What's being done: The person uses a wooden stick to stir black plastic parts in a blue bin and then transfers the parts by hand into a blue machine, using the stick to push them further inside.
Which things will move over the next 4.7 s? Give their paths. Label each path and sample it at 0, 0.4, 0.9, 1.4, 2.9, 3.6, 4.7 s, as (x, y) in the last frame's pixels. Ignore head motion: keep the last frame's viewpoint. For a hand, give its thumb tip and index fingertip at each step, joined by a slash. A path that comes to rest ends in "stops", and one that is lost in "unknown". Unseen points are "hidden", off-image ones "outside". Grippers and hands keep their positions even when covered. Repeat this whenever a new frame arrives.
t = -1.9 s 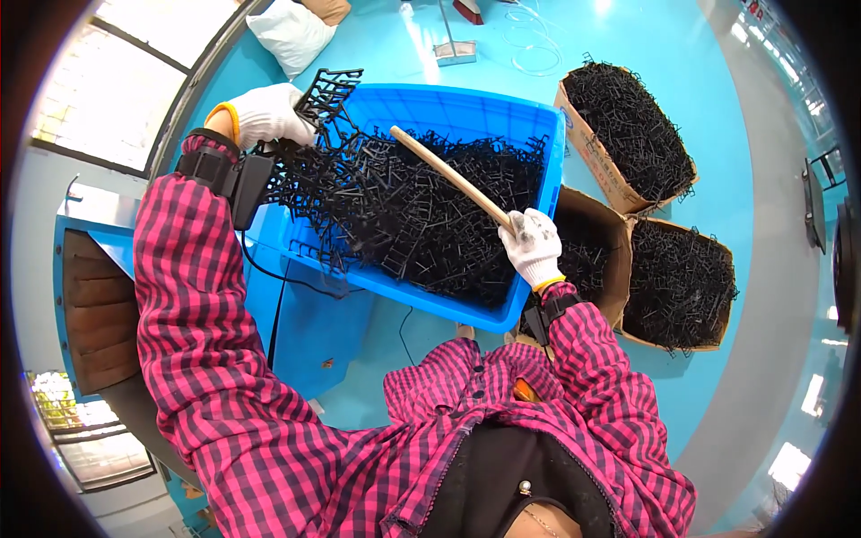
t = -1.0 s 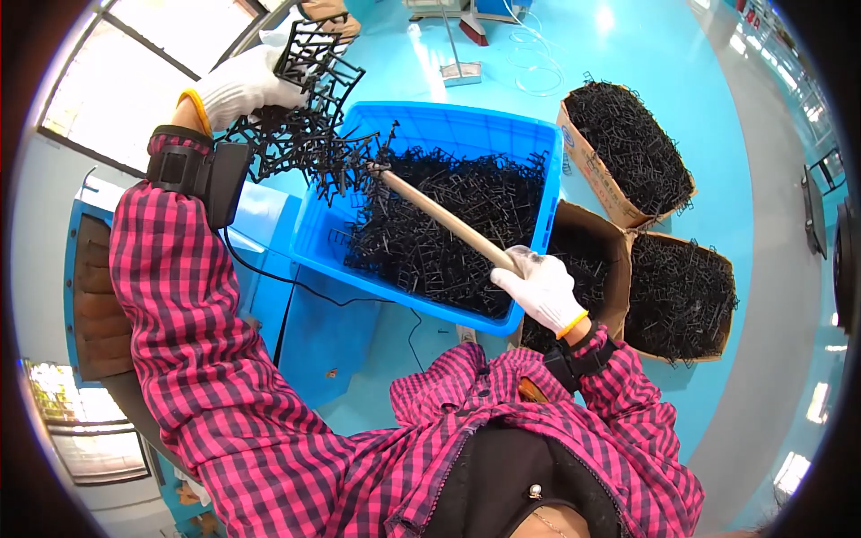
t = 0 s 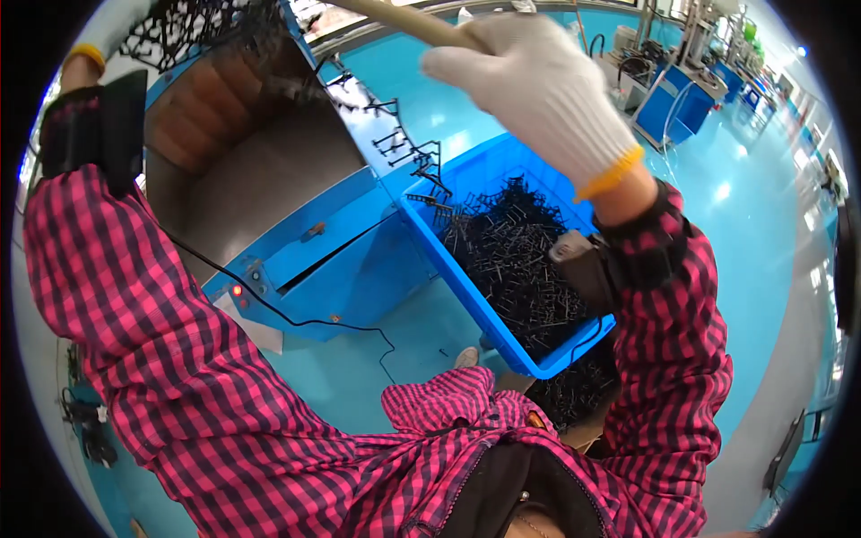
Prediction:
wooden stick: (404, 19) (417, 108) (529, 210) (533, 209) (561, 235) (558, 240) (561, 251)
tangled bunch of black plastic runners: (209, 27) (251, 170) (234, 173) (238, 170) (234, 161) stops
strand of black plastic runners: (397, 137) (381, 150) (381, 150) (381, 150) (361, 155) (305, 40) (243, 158)
left hand: outside (221, 171)/(210, 141) (212, 138)/(200, 113) (215, 125)/(197, 88) (432, 215)/(461, 189) outside (217, 80)/(209, 74)
right hand: (436, 64)/(466, 60) (501, 151)/(515, 142) (573, 266)/(578, 274) (576, 276)/(575, 281) (582, 307)/(576, 312) (576, 315)/(570, 316) (578, 322)/(572, 324)

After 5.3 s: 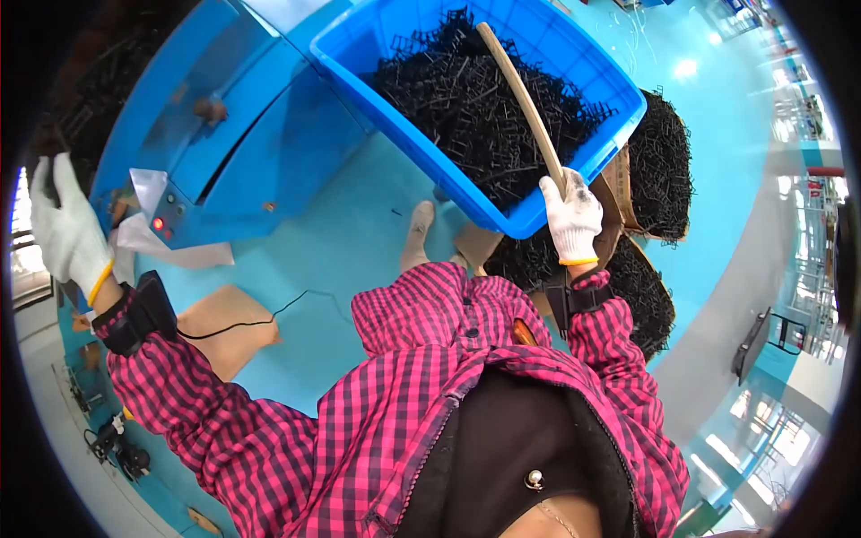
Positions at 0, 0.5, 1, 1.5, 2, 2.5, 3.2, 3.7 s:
wooden stick: (529, 106) (489, 119) (481, 121) (495, 124) (499, 121) stops
left hand: (62, 150)/(45, 157) (56, 157)/(50, 169) (91, 134)/(95, 143) (125, 109)/(134, 101) (167, 49)/(176, 41) (147, 42)/(145, 57) (111, 98)/(124, 129) (110, 101)/(123, 137)
right hand: (544, 182)/(559, 173) (517, 184)/(529, 173) (517, 183)/(529, 178) (521, 182)/(535, 180) (524, 180)/(537, 176) (526, 178)/(539, 175) stops

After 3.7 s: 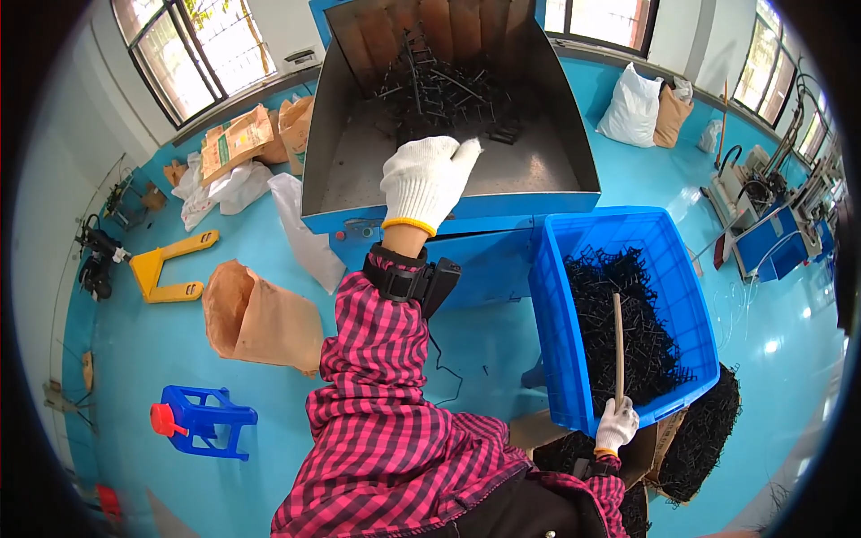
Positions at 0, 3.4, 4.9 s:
wooden stick: (620, 352) (643, 347) (643, 345)
left hand: (475, 146)/(450, 170) (424, 117)/(408, 105) unknown

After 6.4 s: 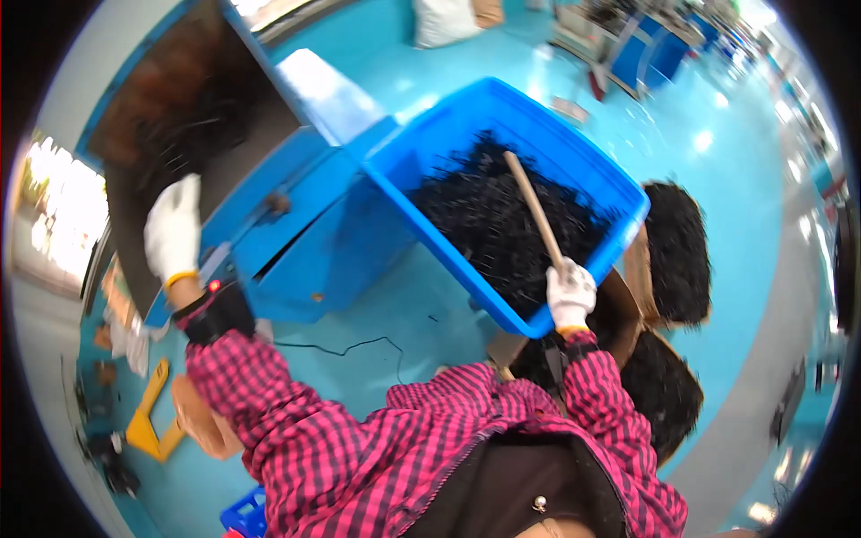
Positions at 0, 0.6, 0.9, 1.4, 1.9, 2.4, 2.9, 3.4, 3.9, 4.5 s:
wooden stick: (537, 214) (527, 129) (271, 112) (236, 103) (284, 79) (338, 23) (551, 203) (531, 217) (516, 226) (531, 230)
tangled bunch of black plastic runners: (192, 134) (192, 134) (192, 134) (170, 132) (168, 132) hidden hidden hidden hidden hidden
left hand: (191, 176)/(180, 188) (202, 177)/(204, 192) (215, 173)/(220, 197) (215, 174)/(223, 193) (211, 174)/(215, 192) (190, 198)/(182, 192) (454, 243)/(448, 192) (499, 237)/(483, 192) (473, 234)/(467, 206) (476, 241)/(469, 224)
right hand: (553, 271)/(561, 268) (553, 218)/(563, 203) (397, 142)/(396, 102) (273, 101)/(292, 77) (355, 74)/(384, 60) (409, 95)/(439, 68) (553, 272)/(566, 276) (549, 284)/(562, 280) (542, 292)/(557, 281) (549, 294)/(563, 288)

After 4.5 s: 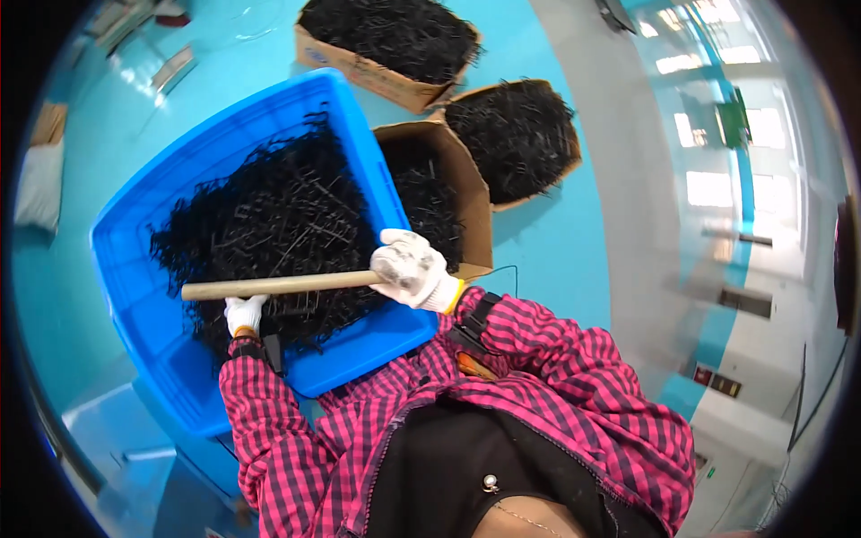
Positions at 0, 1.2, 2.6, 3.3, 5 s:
wooden stick: (289, 284) (264, 271) (336, 327) (369, 334) hidden
tangled bunch of black plastic runners: hidden (135, 439) (253, 350) (299, 322) hidden
left hand: (264, 294)/(242, 292) (119, 455)/(116, 431) (215, 332)/(224, 321) (256, 312)/(270, 300) unknown
right hand: (377, 285)/(379, 270) (359, 280)/(364, 266) (396, 331)/(401, 316) (407, 344)/(415, 333) outside

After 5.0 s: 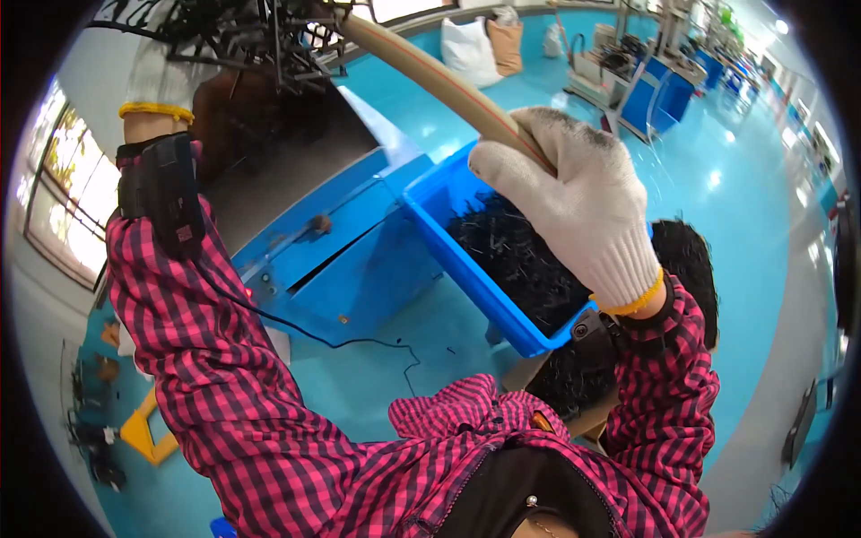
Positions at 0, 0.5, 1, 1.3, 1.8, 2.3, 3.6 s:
wooden stick: (441, 83) (315, 153) (300, 122) (348, 107) (366, 91) (348, 132) (307, 165)
tangled bunch of black plastic runners: (249, 34) (160, 161) (234, 185) (261, 186) (265, 195) (233, 207) (246, 209)
left hand: (222, 85)/(245, 74) (155, 144)/(167, 132) (229, 203)/(228, 160) (257, 229)/(264, 183) (265, 205)/(261, 169) (255, 181)/(251, 155) (219, 233)/(230, 210)
right hand: (485, 161)/(513, 144) (375, 168)/(399, 148) (332, 120)/(349, 102) (396, 98)/(420, 82) (505, 93)/(498, 69) (453, 113)/(450, 96) (359, 183)/(378, 158)

